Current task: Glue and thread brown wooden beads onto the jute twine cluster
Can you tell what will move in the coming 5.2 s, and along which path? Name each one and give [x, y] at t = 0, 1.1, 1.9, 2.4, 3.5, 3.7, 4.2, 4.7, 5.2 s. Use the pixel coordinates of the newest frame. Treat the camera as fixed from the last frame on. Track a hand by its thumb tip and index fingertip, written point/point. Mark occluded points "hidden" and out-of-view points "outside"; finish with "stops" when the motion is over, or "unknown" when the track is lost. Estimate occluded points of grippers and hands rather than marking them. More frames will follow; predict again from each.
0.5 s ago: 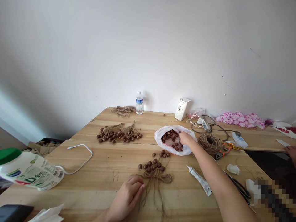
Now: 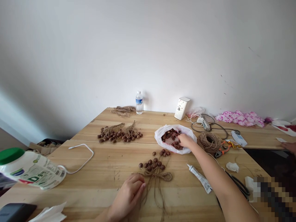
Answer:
B-7000 glue tube: [201, 179] [201, 179] [201, 179] [201, 179] [176, 172] [173, 178] [163, 172] stops
hollow brown bead: hidden [156, 188] [150, 191] [142, 178] [144, 180] [145, 183] [147, 188] [147, 191] [147, 191]
left hand: [144, 184]/[145, 191] [152, 195]/[158, 184] [149, 198]/[154, 187] [144, 183]/[144, 172] [141, 184]/[144, 174] [142, 186]/[146, 178] [144, 188]/[149, 185] [146, 190]/[150, 186] [145, 192]/[149, 186]
right hand: [177, 139]/[177, 138] [159, 190]/[150, 186] [163, 189]/[160, 192] [169, 182]/[169, 189] [177, 177]/[168, 156] [169, 183]/[163, 168] [161, 178]/[160, 183] [160, 176]/[161, 181] [160, 174]/[161, 180]

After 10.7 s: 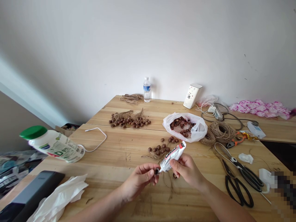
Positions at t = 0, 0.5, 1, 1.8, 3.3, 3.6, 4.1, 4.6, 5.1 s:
right hand: [170, 160]/[172, 166] [170, 159]/[173, 164] [172, 158]/[176, 165] [169, 163]/[172, 168] [170, 161]/[173, 169] [169, 162]/[171, 170] [169, 162]/[170, 170] [170, 160]/[174, 171] [173, 159]/[178, 169]

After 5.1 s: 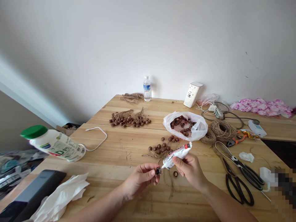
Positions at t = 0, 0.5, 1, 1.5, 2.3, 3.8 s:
right hand: [173, 158]/[179, 167] [168, 163]/[167, 168] [168, 164]/[165, 168] [168, 164]/[167, 169] [168, 164]/[168, 171] [170, 158]/[172, 165]

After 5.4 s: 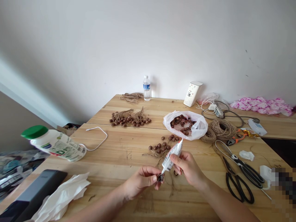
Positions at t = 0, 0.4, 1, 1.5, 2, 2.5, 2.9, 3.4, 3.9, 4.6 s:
B-7000 glue tube: [172, 156] [175, 154] [202, 142] [192, 148] stops
hollow brown bead: [160, 178] [161, 178] [148, 153] [142, 146] [145, 148] [144, 148] [148, 153] [150, 154] [151, 155] [152, 159]
jute twine cluster with brown beads: [161, 153] [161, 153] [161, 153] [161, 153] [161, 153] [161, 153] [161, 153] [163, 154] [164, 156] [167, 156]
left hand: [157, 178]/[162, 177] [158, 179]/[163, 176] [146, 155]/[149, 153] [141, 147]/[143, 146] [143, 149]/[145, 148] [142, 149]/[144, 149] [147, 152]/[148, 154] [149, 154]/[150, 156] [149, 155]/[150, 157] [150, 159]/[153, 157]
right hand: [171, 155]/[174, 164] [173, 154]/[177, 163] [200, 140]/[199, 133] [198, 145]/[190, 140] [203, 146]/[195, 139] [163, 154]/[160, 155] [162, 164]/[160, 167] [164, 170]/[157, 171] [165, 184]/[159, 191] [170, 189]/[162, 182]

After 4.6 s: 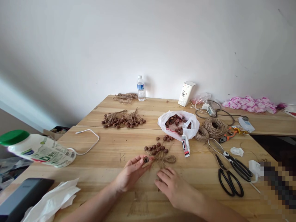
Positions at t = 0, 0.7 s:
hollow brown bead: [146, 160] [150, 165]
left hand: [144, 160]/[147, 158] [148, 164]/[153, 164]
right hand: [165, 189]/[156, 182] [173, 165]/[168, 162]

